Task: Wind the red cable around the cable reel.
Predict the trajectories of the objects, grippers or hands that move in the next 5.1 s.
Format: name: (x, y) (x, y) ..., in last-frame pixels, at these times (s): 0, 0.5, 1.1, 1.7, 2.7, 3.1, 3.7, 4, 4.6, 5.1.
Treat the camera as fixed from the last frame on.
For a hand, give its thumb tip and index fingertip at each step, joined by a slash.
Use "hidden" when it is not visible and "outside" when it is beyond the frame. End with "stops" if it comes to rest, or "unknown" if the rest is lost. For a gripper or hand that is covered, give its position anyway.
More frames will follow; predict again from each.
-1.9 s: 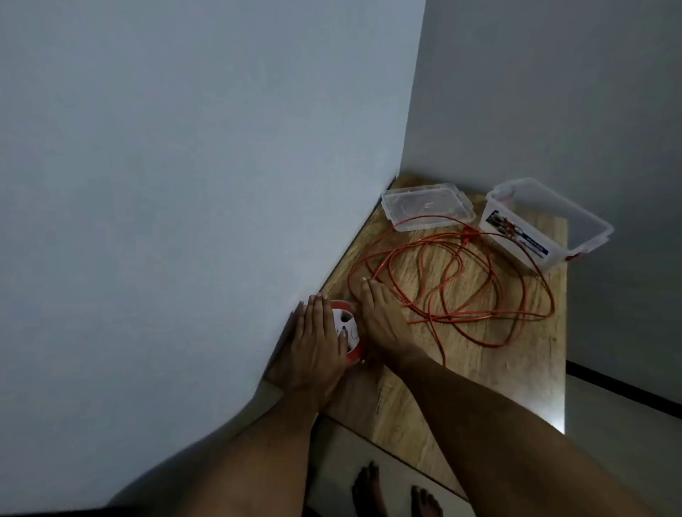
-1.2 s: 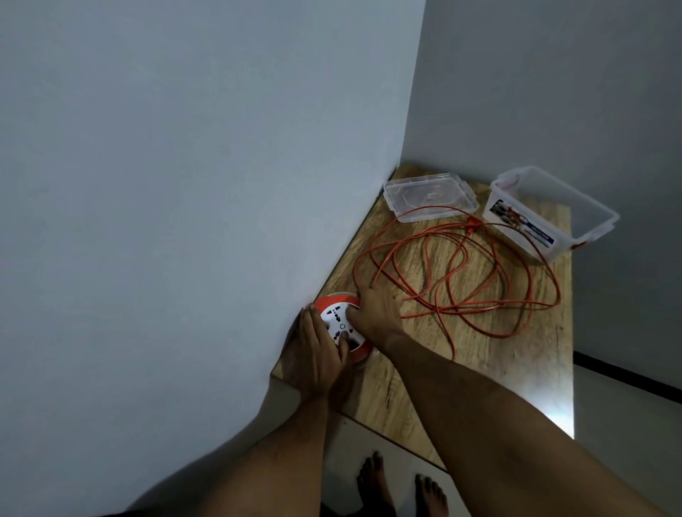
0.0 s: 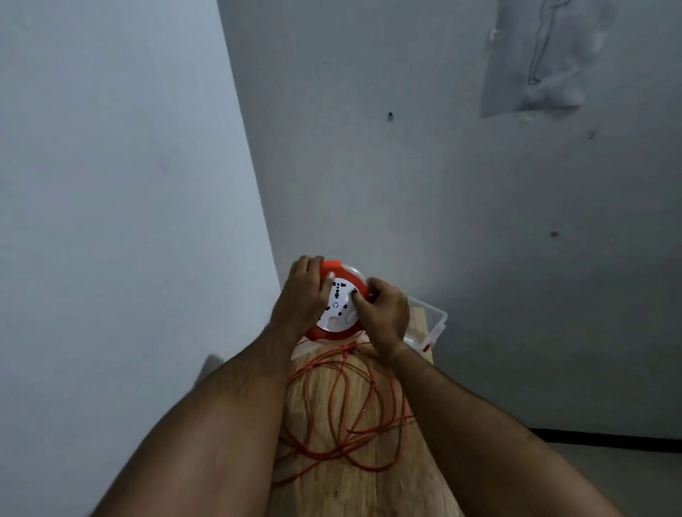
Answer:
red and white cable reel: (335, 303) (343, 284) (320, 273) (332, 269) (319, 272) (327, 267) (322, 269) (326, 278) (332, 290) (319, 313)
red cable: (343, 414) (342, 402) (307, 391) (303, 389) (309, 384) (304, 381) (304, 385) (307, 387) (303, 393) (298, 405)
left hand: (330, 273)/(322, 261) (356, 246)/(342, 249) (340, 236)/(328, 249) (347, 232)/(335, 241) (339, 233)/(331, 245) (343, 227)/(333, 241) (334, 228)/(327, 242) (341, 240)/(332, 252) (347, 251)/(335, 263) (337, 271)/(328, 288)
right hand: (354, 290)/(357, 288) (362, 271)/(371, 261) (321, 301)/(317, 260) (326, 254)/(353, 261) (332, 293)/(312, 273) (313, 267)/(333, 248) (317, 290)/(318, 267) (324, 309)/(321, 264) (322, 275)/(353, 278) (324, 329)/(319, 308)

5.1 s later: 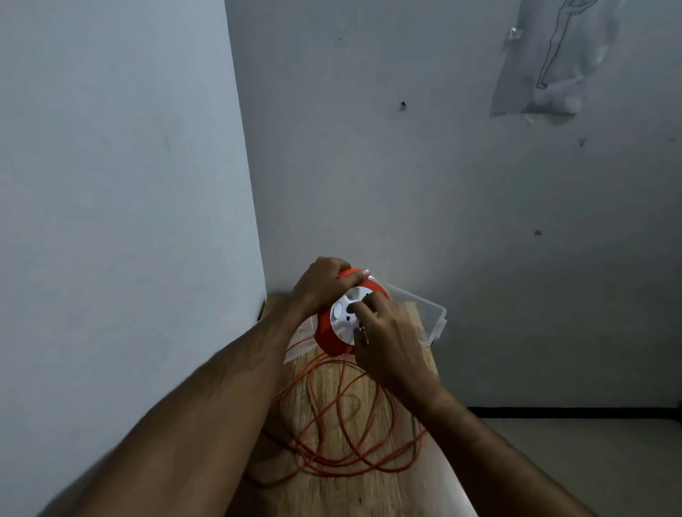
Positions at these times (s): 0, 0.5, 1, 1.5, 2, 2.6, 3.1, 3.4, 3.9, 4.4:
red and white cable reel: (351, 313) (359, 326) (363, 335) (356, 332) (360, 334) (366, 337) (364, 339) (363, 337) (370, 334) (362, 336)
left hand: (367, 268)/(352, 285) (378, 281)/(361, 297) (377, 291)/(355, 305) (373, 286)/(356, 303) (378, 292)/(359, 306) (375, 292)/(355, 310) (380, 294)/(366, 306) (383, 293)/(364, 307) (379, 288)/(359, 304) (373, 290)/(356, 306)
right hand: (357, 331)/(353, 309) (350, 340)/(364, 309) (360, 314)/(374, 332) (355, 349)/(358, 321) (346, 340)/(365, 309) (368, 324)/(382, 331) (364, 367)/(353, 347) (359, 363)/(355, 336) (358, 323)/(385, 315) (363, 347)/(366, 330)

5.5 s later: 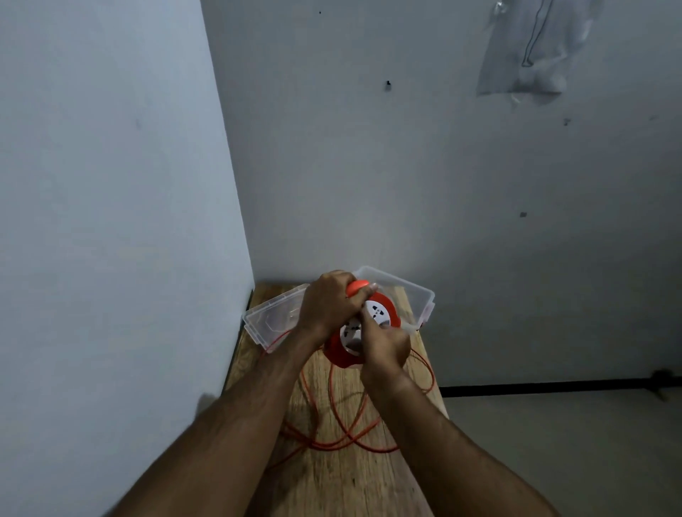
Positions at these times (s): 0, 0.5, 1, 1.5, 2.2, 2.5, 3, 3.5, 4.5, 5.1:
left hand: (372, 283)/(352, 294) (359, 278)/(341, 297) (363, 283)/(344, 298) (370, 288)/(353, 297) (367, 285)/(350, 300) (365, 282)/(349, 298) (368, 287)/(350, 299) (354, 280)/(338, 300) (364, 286)/(349, 301) (356, 282)/(341, 301)
right hand: (357, 304)/(375, 319) (349, 341)/(355, 312) (341, 332)/(358, 306) (370, 304)/(377, 329) (354, 354)/(346, 329) (351, 339)/(353, 310) (357, 313)/(374, 323) (350, 345)/(345, 323) (345, 325)/(371, 304) (357, 340)/(354, 319)

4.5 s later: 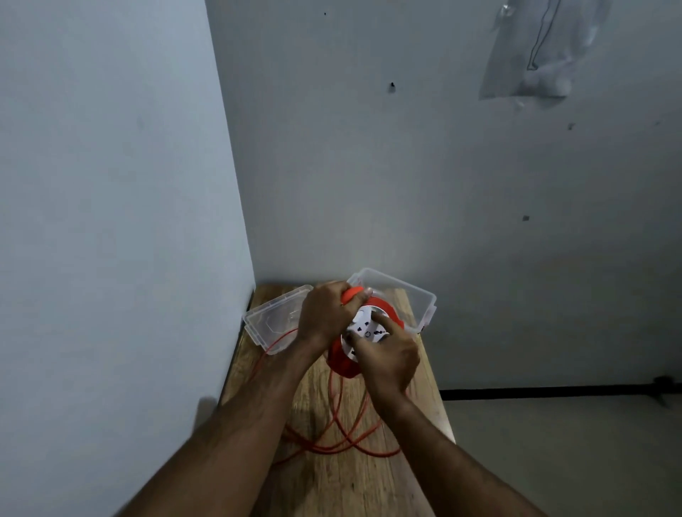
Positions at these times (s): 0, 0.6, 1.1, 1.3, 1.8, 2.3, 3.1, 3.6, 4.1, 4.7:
right hand: (347, 329)/(373, 308) (359, 343)/(356, 322) (344, 356)/(355, 313) (344, 340)/(356, 312) (360, 319)/(379, 339) (341, 347)/(356, 311) (354, 319)/(374, 334) (355, 345)/(369, 329) (339, 354)/(357, 323) (364, 323)/(376, 346)

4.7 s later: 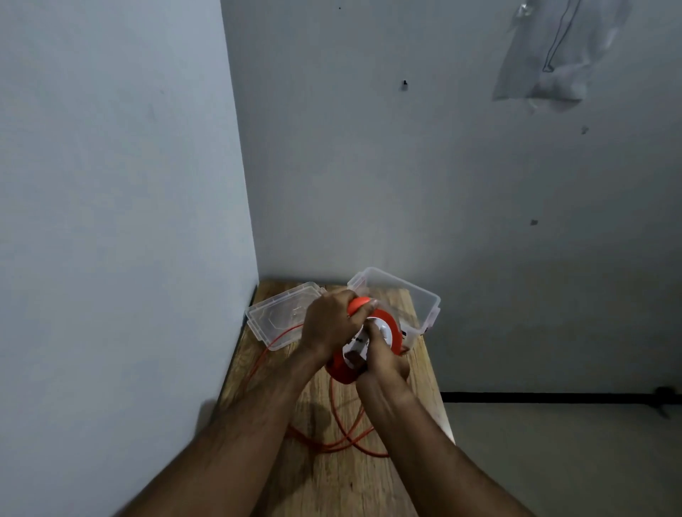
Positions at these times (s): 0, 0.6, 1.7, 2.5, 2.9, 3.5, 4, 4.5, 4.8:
red and white cable reel: (363, 340) (364, 338) (368, 346) (363, 341) (359, 344) (358, 367) (347, 369) stops
red cable: (339, 426) (341, 428) (341, 431) (342, 433) (343, 433) (342, 438) (342, 443) (342, 444) (346, 450)
left hand: (372, 298)/(355, 305) (365, 294)/(354, 304) (372, 302)/(359, 308) (363, 297)/(352, 304) (358, 299)/(348, 304) (357, 325)/(344, 334) (341, 326)/(335, 335) (356, 329)/(343, 342) (362, 335)/(348, 335)
right hand: (368, 322)/(380, 346) (344, 353)/(365, 321) (373, 328)/(381, 347) (341, 346)/(362, 320) (340, 342)/(366, 325) (367, 346)/(370, 363) (334, 385)/(343, 355) (338, 389)/(340, 358) (342, 391)/(344, 361)

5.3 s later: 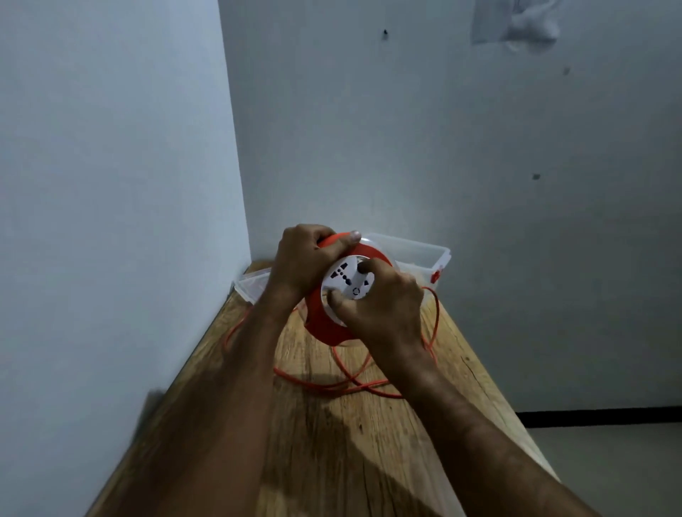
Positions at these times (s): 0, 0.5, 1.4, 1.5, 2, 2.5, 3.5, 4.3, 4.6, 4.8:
red and white cable reel: (350, 289) (344, 285) (334, 276) (335, 276) (347, 276) (331, 270) (334, 274) (339, 269) (324, 265) (330, 266)
red cable: (350, 379) (344, 377) (343, 374) (344, 375) (344, 374) (340, 369) (338, 365) (332, 353) stops
left hand: (355, 231)/(339, 257) (358, 234)/(342, 246) (332, 218)/(327, 231) (333, 219)/(329, 233) (355, 222)/(341, 234) (329, 212)/(322, 221) (345, 218)/(333, 230) (339, 212)/(330, 224) (324, 207)/(317, 217) (331, 209)/(323, 215)
right hand: (327, 286)/(354, 260) (345, 265)/(355, 280) (308, 290)/(329, 246) (316, 288)/(330, 252) (339, 258)/(355, 275) (338, 252)/(353, 250) (329, 291)/(329, 258) (331, 254)/(349, 262) (326, 299)/(315, 244) (319, 298)/(326, 245)

